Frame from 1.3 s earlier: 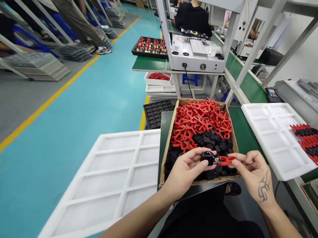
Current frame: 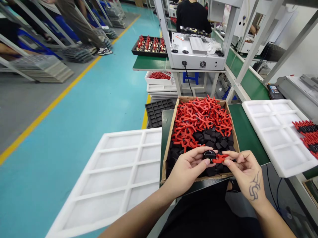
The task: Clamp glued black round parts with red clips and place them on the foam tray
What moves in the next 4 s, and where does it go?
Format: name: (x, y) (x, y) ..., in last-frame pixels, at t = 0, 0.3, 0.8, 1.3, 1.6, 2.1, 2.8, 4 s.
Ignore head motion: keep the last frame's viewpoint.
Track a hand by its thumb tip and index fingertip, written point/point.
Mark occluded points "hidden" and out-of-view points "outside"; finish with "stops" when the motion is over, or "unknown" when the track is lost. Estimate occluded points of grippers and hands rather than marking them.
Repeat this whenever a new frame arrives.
black round part with pad: (210, 156) (211, 160) (222, 157) (243, 155) (251, 152) (247, 156) (247, 170) (245, 172)
red spring clip: (221, 159) (221, 163) (230, 160) (252, 161) (261, 161) (256, 164) (253, 174) (251, 176)
red spring clip: hidden hidden hidden (211, 127) (235, 164) (247, 171) (236, 167) (238, 171)
left hand: (214, 160)/(214, 151) (215, 165)/(216, 154) (204, 130)/(209, 127) (216, 125)/(216, 126) (239, 161)/(232, 160) (251, 176)/(244, 169) (236, 164)/(231, 164) (238, 167)/(234, 166)
right hand: (227, 160)/(239, 164) (224, 166)/(225, 162) (234, 163)/(231, 160) (259, 164)/(251, 160) (269, 164)/(259, 159) (264, 165)/(255, 162) (260, 174)/(254, 172) (258, 178)/(252, 174)

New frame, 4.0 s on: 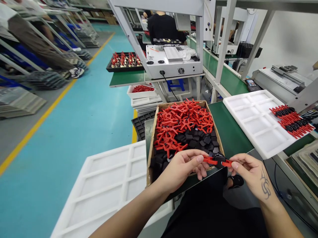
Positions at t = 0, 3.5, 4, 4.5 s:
left hand: (206, 156)/(209, 158) outside outside outside
right hand: (231, 162)/(229, 161) outside unknown

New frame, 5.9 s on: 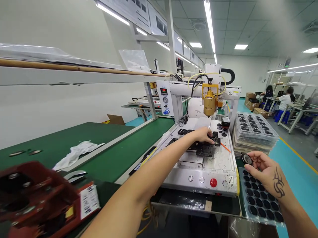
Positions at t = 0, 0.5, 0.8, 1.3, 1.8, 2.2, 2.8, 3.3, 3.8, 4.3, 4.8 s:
black round housing: (247, 159) (231, 144) (215, 139) (216, 138) stops
black round housing: (217, 140) (211, 134) (205, 129) (166, 163) (178, 217) (178, 231) (193, 224) (193, 222) (192, 223) (189, 209) (190, 211)
right hand: (243, 164)/(246, 155) (228, 146)/(232, 143) (213, 143)/(215, 140) (211, 141)/(213, 141) (229, 177)/(235, 176) (216, 211)/(213, 211) (206, 216)/(203, 207) (204, 213)/(202, 204) (207, 225)/(199, 222) (205, 226)/(200, 228) (213, 212)/(211, 211)

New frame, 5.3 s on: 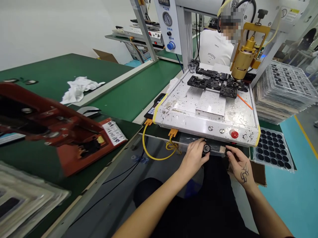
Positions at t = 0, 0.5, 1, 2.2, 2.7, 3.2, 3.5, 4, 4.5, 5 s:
black round housing: (206, 149) (202, 160) (190, 170) (186, 176) (187, 176) (188, 173) (187, 173) (182, 171) (180, 174) (158, 181)
black round glass cover: (227, 151) (219, 158) (205, 165) (186, 176) (187, 175) (188, 171) (186, 172) (182, 170) (180, 172) (158, 180)
left hand: (206, 153)/(208, 146) (206, 166)/(202, 154) (186, 170)/(191, 159) (182, 179)/(188, 164) (183, 179)/(189, 164) (187, 179)/(190, 164) (184, 180)/(182, 156) (181, 178)/(182, 174) (178, 179)/(179, 180) (157, 189)/(158, 187)
right hand: (228, 152)/(225, 148) (217, 156)/(221, 156) (206, 161)/(210, 167) (191, 171)/(197, 176) (192, 171)/(197, 176) (191, 170)/(197, 172) (189, 174)/(186, 172) (184, 172)/(185, 169) (182, 175)/(183, 174) (160, 182)/(160, 177)

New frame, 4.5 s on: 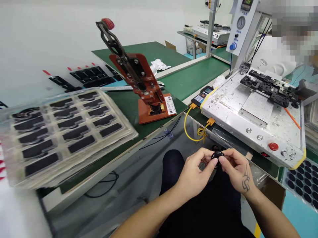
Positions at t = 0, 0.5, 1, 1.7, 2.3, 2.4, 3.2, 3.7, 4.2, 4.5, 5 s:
black round housing: (218, 156) (202, 152) (95, 202) hidden hidden hidden hidden hidden hidden hidden hidden
black round glass cover: (218, 155) (202, 152) (92, 202) hidden hidden hidden hidden hidden hidden hidden hidden
left hand: (216, 159)/(215, 161) (202, 157)/(201, 157) (81, 224)/(87, 218) unknown
right hand: (220, 157)/(219, 157) (204, 154)/(202, 151) (116, 192)/(116, 178) unknown

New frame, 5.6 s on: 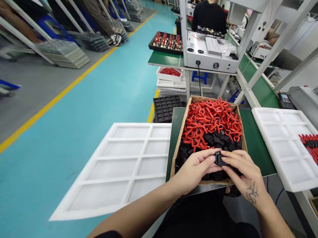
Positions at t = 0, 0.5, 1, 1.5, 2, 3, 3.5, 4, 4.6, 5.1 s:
black round housing: (218, 158) (218, 158) (218, 159) (217, 158) (218, 160) (217, 157) (218, 157) (220, 160) (220, 161) (222, 164)
black foam pad: (221, 160) (219, 161) (219, 161) (219, 161) (219, 161) (217, 159) (218, 159) (220, 162) (221, 163) (222, 166)
red spring clip: hidden hidden hidden hidden (232, 137) (234, 140) (239, 160) (233, 164) (230, 166) (233, 170)
left hand: (218, 157)/(223, 150) (220, 157)/(225, 150) (219, 158)/(224, 151) (223, 163)/(224, 153) (225, 163)/(222, 154) (222, 160)/(220, 151) (223, 160)/(221, 151) (224, 164)/(224, 155) (226, 166)/(226, 155) (228, 172)/(228, 160)
right hand: (226, 165)/(219, 160) (225, 166)/(219, 161) (224, 166)/(219, 162) (224, 167)/(218, 162) (235, 140)/(235, 142) (238, 145)/(238, 148) (243, 169)/(240, 157) (239, 168)/(232, 163) (236, 169)/(229, 164) (235, 172)/(230, 167)

